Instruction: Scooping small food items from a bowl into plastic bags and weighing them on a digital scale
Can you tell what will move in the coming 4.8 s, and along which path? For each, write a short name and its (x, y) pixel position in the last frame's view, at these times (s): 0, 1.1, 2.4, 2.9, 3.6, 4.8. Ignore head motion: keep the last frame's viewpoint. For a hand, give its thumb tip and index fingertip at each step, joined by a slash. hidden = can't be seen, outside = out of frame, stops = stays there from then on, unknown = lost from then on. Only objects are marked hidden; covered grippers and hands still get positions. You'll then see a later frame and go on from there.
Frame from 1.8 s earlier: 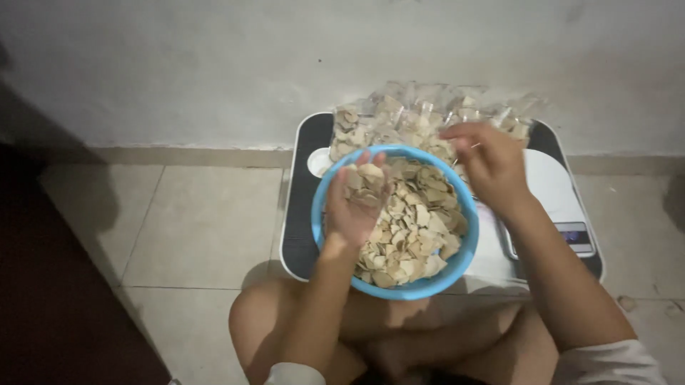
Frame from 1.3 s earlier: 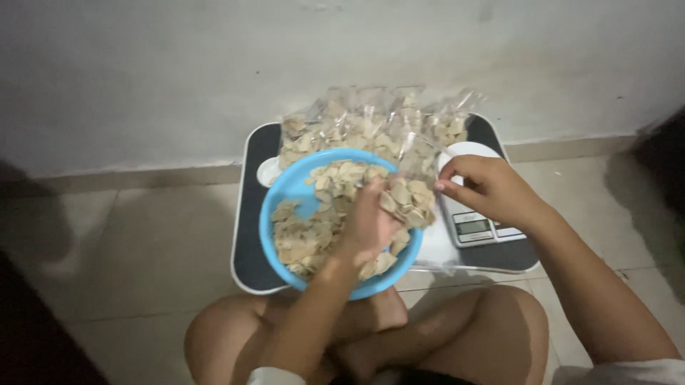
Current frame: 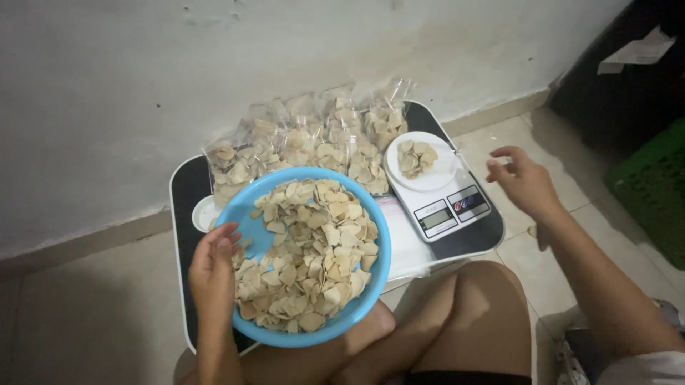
clear plastic bag filled with chips: (417, 158) (421, 157) (365, 168) (369, 163) stops
clear plastic bag, nearly empty: hidden hidden hidden hidden (402, 227) (294, 217)
metal spoon: (541, 230) hidden hidden hidden hidden (294, 140)
left hand: (224, 239)/(229, 227) (230, 242)/(235, 230) (245, 240)/(238, 223) (239, 240)/(235, 226) (226, 236)/(230, 223) (260, 198)/(244, 171)
right hand: (490, 162)/(492, 156) (438, 158)/(442, 158) (346, 164)/(342, 154) (412, 225)/(412, 218) (426, 226)/(419, 222) (342, 107)/(323, 117)

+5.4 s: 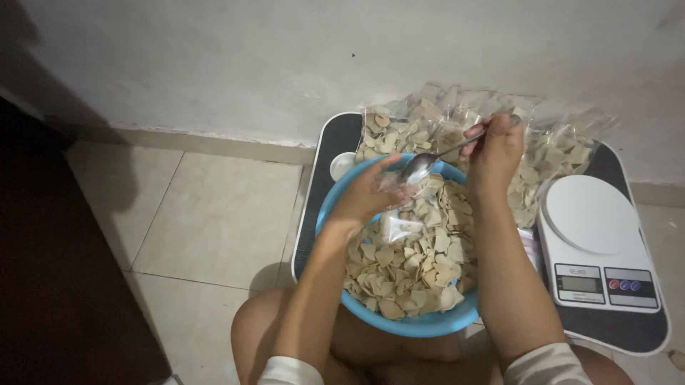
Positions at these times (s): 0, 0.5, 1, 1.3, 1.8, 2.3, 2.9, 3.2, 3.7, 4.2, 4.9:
clear plastic bag, nearly empty: (405, 210) (404, 213) (401, 195) (396, 174) (396, 185) (391, 182) (384, 176) (385, 178) (386, 182) (378, 178) (359, 178)
metal spoon: (452, 149) (417, 194) (434, 167) (430, 158) (422, 149) (418, 153) (416, 159) (415, 151) (471, 149) (465, 165) (458, 187)
left hand: (404, 195)/(396, 152) (404, 196)/(402, 154) (363, 154)/(373, 141) (353, 158)/(402, 149) (376, 159)/(399, 156) (371, 158)/(394, 156) (362, 156)/(384, 151) (362, 157)/(385, 152) (365, 158)/(389, 153) (355, 154)/(385, 149) (333, 153)/(367, 144)
right hand: (507, 115)/(490, 122) (408, 144)/(410, 159) (462, 123)/(445, 127) (467, 121)/(447, 125) (474, 126)/(448, 133) (464, 129)/(443, 138) (464, 130)/(443, 141) (472, 129)/(445, 137) (546, 122)/(510, 128) (464, 129)/(475, 142) (473, 127)/(476, 149)

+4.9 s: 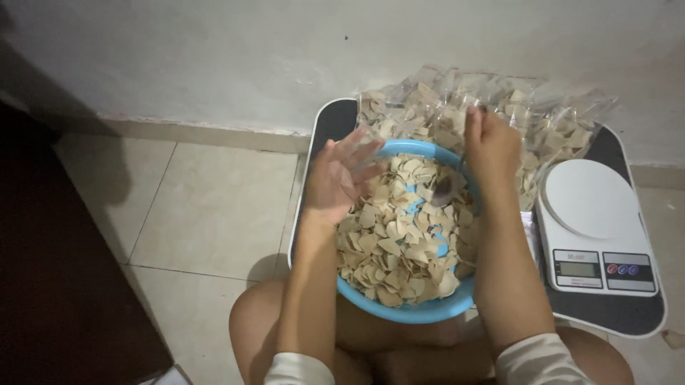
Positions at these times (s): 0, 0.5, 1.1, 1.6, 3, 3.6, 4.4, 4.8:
metal spoon: (456, 171) (444, 163) (397, 205) (372, 224) (419, 168) (390, 181) (405, 171) (451, 145)
right hand: (473, 109)/(474, 133) (454, 117)/(446, 145) (403, 170)/(397, 185) (371, 192)/(366, 206) (486, 115)/(456, 141) (410, 134)/(405, 155) (429, 123)/(417, 149) (530, 103)/(497, 126)

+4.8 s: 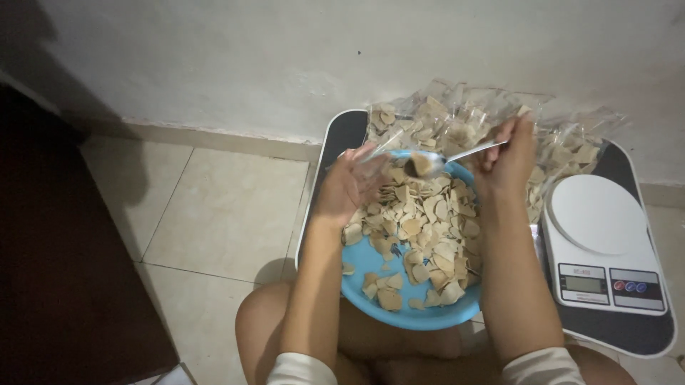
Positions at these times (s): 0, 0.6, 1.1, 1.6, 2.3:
metal spoon: (458, 156) (439, 150) (469, 164) (448, 178) (456, 169)
left hand: (347, 149)/(372, 143) (361, 155)/(381, 149) (334, 148)/(367, 136) stops
right hand: (537, 118)/(504, 139) (497, 123)/(470, 145) (543, 113)/(506, 141) (465, 120)/(465, 152) (478, 131)/(476, 143)

